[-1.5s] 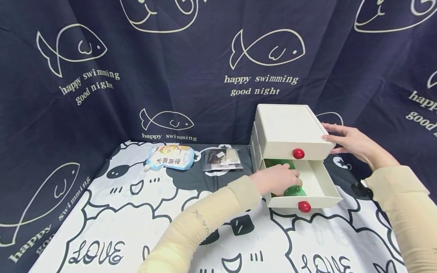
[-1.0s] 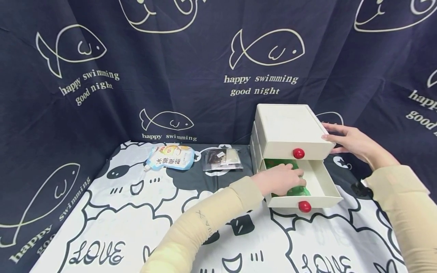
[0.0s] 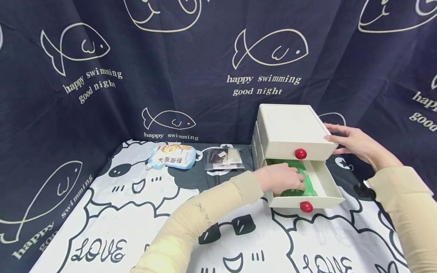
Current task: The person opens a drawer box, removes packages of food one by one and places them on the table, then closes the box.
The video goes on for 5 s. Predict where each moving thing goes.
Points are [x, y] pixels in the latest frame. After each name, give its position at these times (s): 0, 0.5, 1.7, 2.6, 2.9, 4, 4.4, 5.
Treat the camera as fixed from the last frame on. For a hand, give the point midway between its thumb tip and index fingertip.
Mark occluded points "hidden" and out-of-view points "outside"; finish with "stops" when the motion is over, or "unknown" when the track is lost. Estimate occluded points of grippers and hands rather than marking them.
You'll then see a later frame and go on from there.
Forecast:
green food packet: [300, 182] [303, 180] [304, 181] [309, 183] [312, 183] [319, 182] [326, 183] [333, 187]
left hand: [297, 192] [300, 192] [309, 191] [312, 187] [313, 185] [314, 180] [320, 180] [328, 181]

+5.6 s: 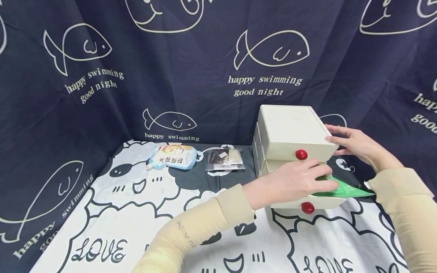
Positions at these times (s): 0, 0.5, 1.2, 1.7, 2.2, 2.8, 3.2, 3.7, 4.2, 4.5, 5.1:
green food packet: [341, 188] [334, 185] [300, 177] [271, 175] [252, 172] [242, 172] [232, 170] [222, 173] [220, 176] [219, 180] [222, 182]
left hand: [333, 182] [325, 178] [293, 172] [270, 174] [254, 171] [244, 171] [238, 170] [239, 171] [243, 175] [245, 179] [248, 184]

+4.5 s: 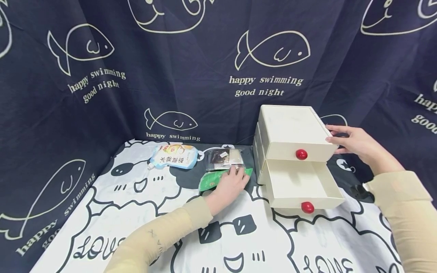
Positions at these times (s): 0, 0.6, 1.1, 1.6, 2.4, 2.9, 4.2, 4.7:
green food packet: [220, 179] [223, 182] [224, 184] stops
left hand: [246, 178] [248, 184] [249, 187] [249, 189] [247, 193] [250, 194] [290, 201] [302, 204]

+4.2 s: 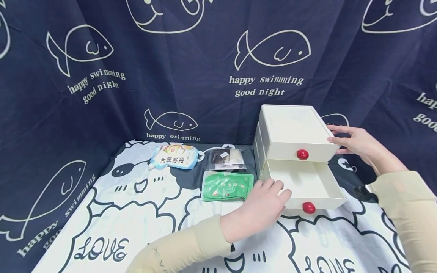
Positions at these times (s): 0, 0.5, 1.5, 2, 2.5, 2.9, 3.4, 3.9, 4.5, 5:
white drawer with red knob: [305, 187] [305, 187] [304, 186] [304, 186] [304, 186] [304, 186] [303, 184] [301, 179] [299, 175] [298, 172]
left hand: [290, 201] [303, 205] [319, 212] [322, 211] [323, 211] [322, 213] [319, 207] [313, 201] [312, 192] [311, 186]

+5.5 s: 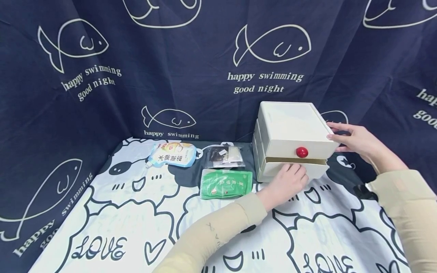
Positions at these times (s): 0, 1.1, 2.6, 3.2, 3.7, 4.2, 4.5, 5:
left hand: [308, 178] [303, 171] [298, 190] stops

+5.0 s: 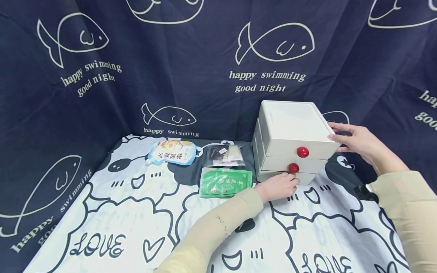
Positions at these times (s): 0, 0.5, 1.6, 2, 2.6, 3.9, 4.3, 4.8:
white drawer with red knob: [295, 179] [291, 180] [290, 186] [291, 187] [291, 188] [294, 193] stops
left hand: [296, 187] [299, 190] [301, 204] [302, 208] [301, 208] [307, 224] [309, 226] [310, 227]

